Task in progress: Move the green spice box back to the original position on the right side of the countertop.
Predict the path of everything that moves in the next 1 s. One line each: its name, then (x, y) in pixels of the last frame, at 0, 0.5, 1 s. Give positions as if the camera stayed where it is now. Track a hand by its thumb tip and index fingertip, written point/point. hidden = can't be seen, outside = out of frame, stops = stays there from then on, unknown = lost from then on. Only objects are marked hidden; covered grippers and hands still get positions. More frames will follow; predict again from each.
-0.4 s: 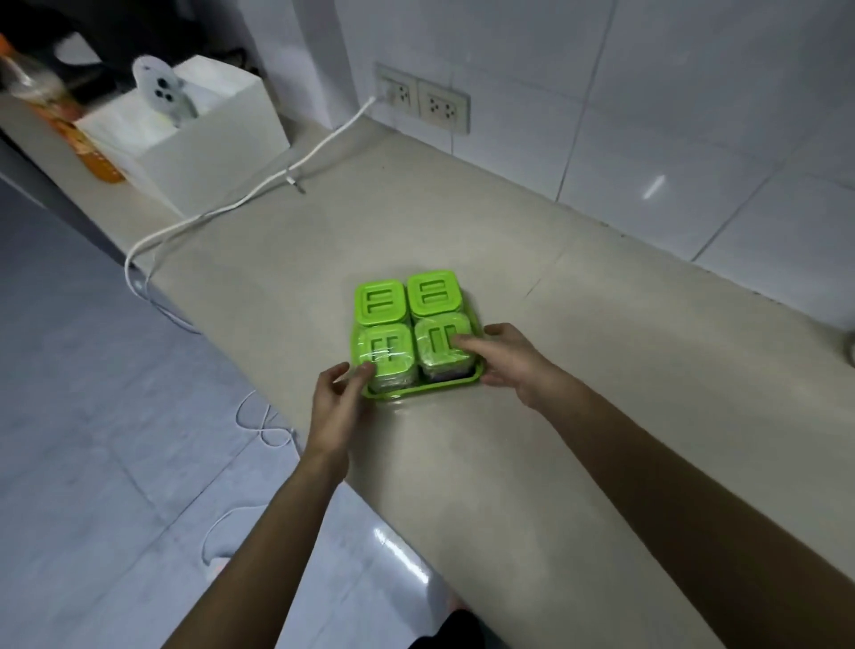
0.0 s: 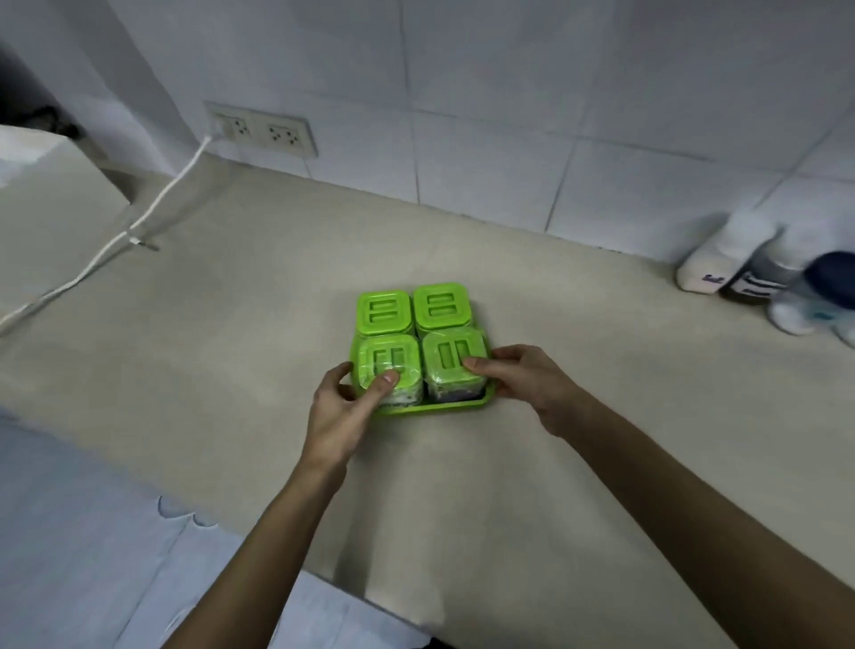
green spice box with four lidded containers: (421, 348) (618, 310) (644, 285)
left hand: (402, 372)/(379, 360) (588, 325)/(556, 310) (617, 291)/(579, 277)
right hand: (476, 363)/(491, 360) (660, 327)/(670, 339) (688, 297)/(682, 318)

